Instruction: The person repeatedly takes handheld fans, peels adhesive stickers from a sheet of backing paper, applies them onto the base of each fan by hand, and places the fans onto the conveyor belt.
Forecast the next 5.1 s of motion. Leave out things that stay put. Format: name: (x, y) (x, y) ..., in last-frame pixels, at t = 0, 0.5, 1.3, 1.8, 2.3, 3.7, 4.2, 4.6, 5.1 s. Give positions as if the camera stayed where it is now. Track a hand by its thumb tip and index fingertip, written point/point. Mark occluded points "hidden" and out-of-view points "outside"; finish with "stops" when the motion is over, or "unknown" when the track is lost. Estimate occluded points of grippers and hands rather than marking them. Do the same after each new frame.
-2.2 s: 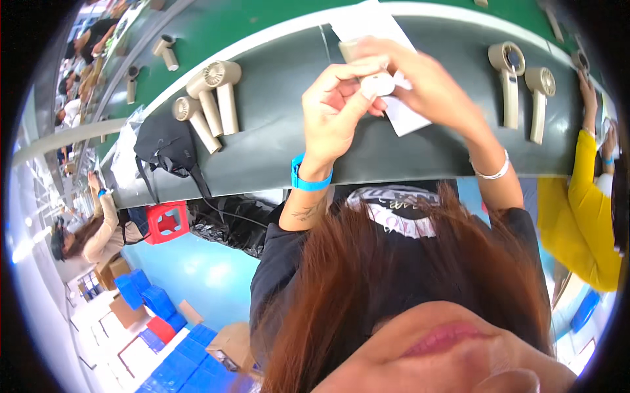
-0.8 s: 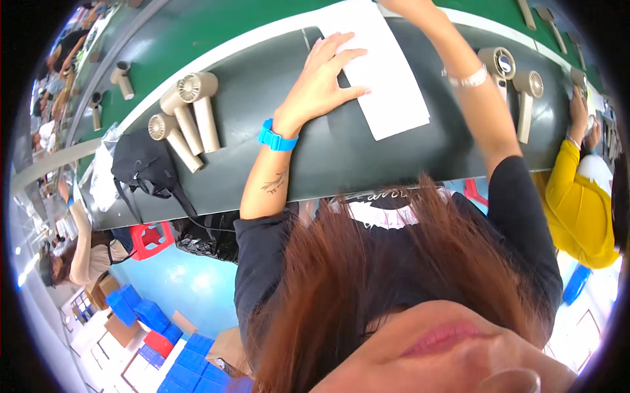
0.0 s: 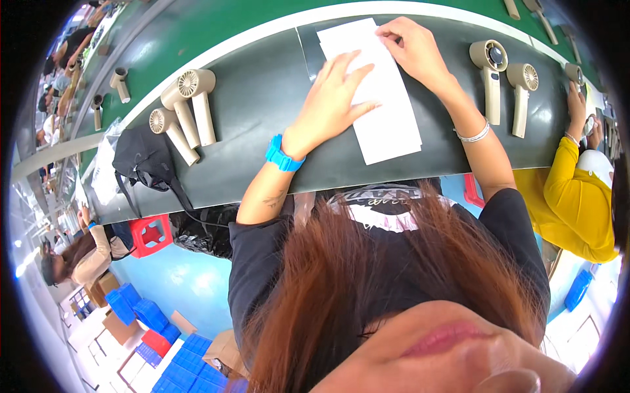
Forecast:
beige handheld fan: outside outside outside outside outside (382, 84) stops
small white oval sticker: hidden hidden (354, 71) (394, 51) (414, 66) (401, 109) stops
left hand: (376, 112)/(375, 74) (375, 102)/(369, 64) (363, 74)/(369, 55) (355, 19)/(344, 1) outside (389, 118)/(394, 87) stops
right hand: (383, 39)/(380, 31) (369, 41)/(373, 39) (362, 80)/(358, 72) (403, 54)/(405, 47) (429, 71)/(432, 66) (420, 112)/(442, 83) stops

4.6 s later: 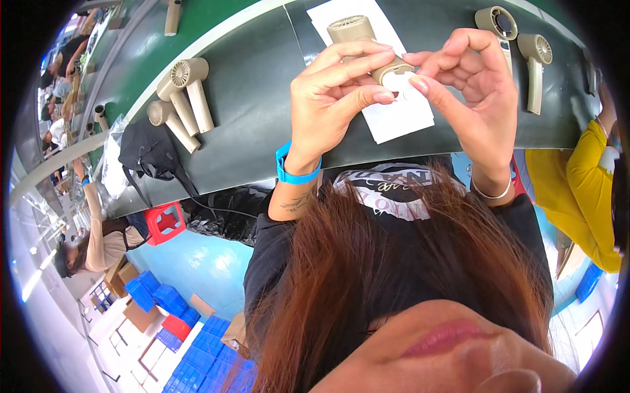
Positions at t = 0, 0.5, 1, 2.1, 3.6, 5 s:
beige handheld fan: (369, 50) (371, 52) (372, 52) outside (179, 18) (179, 18)
white sticker backing sheet: (376, 71) (376, 71) (376, 71) (376, 71) (386, 61) (381, 70)
small white oval sticker: (397, 81) (399, 82) (402, 84) outside hidden hidden
left hand: (385, 92)/(388, 55) (386, 92)/(389, 59) (394, 93)/(396, 62) outside (366, 52)/(340, 27) (386, 91)/(374, 48)
right hand: (419, 82)/(441, 48) (417, 82)/(440, 52) (420, 82)/(436, 47) outside (359, 10)/(362, 6) (424, 83)/(447, 35)

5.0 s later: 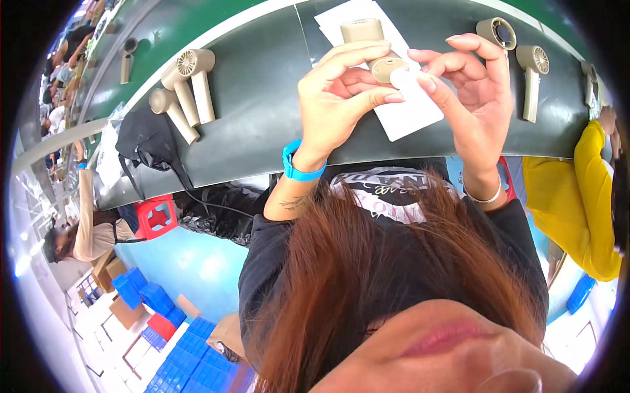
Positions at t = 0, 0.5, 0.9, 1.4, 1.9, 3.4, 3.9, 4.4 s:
beige handheld fan: (374, 47) (381, 52) (382, 51) (379, 51) (383, 51) (361, 44) outside outside
small white oval sticker: (405, 79) (405, 81) (405, 82) (402, 81) (406, 82) (365, 60) (337, 9) hidden
left hand: (389, 88)/(380, 46) (399, 97)/(394, 52) (397, 93)/(396, 55) (397, 92)/(397, 56) (400, 93)/(400, 58) (355, 66)/(356, 38) (332, 10)/(328, 12) outside
right hand: (426, 80)/(449, 37) (425, 85)/(453, 47) (426, 86)/(452, 49) (424, 84)/(452, 50) (425, 84)/(451, 52) (379, 60)/(359, 34) (356, 7)/outside outside

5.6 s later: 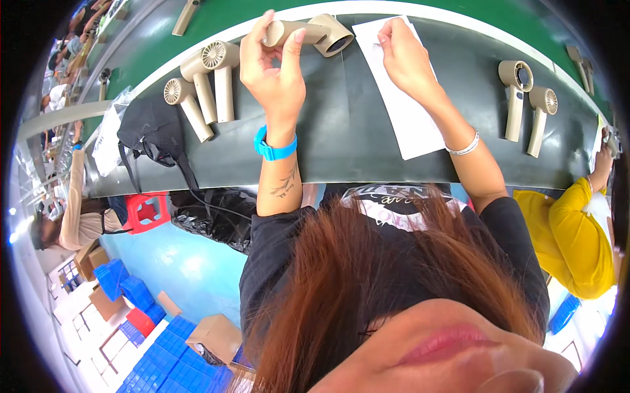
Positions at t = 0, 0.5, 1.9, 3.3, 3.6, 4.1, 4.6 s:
beige handheld fan: (307, 33) (376, 73) (385, 83) (380, 84) (380, 76) outside hidden
small white oval sticker: hidden (435, 73) (411, 108) (407, 111) (397, 101) outside hidden
left hand: (304, 32)/(276, 15) (395, 94)/(385, 65) (400, 119)/(400, 84) (402, 119)/(404, 93) (389, 99)/(388, 80) outside (386, 62)/(379, 36)
right hand: (381, 37)/(386, 35) (441, 73)/(446, 53) (424, 110)/(449, 90) (436, 101)/(445, 76) (396, 103)/(369, 65) outside (418, 3)/outside

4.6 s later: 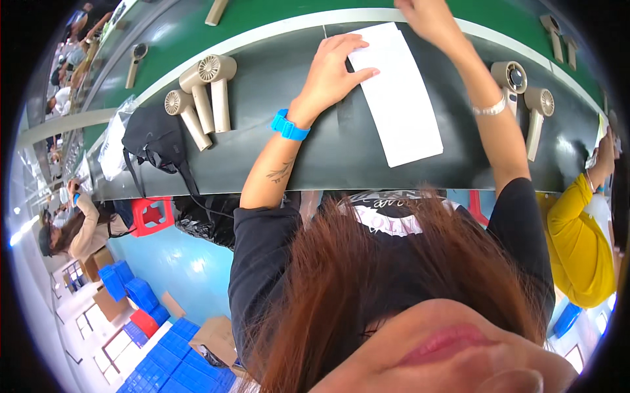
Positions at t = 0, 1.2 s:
left hand: (372, 70)/(364, 45) (405, 85)/(391, 45)
right hand: (404, 7)/outside (405, 45)/(406, 39)

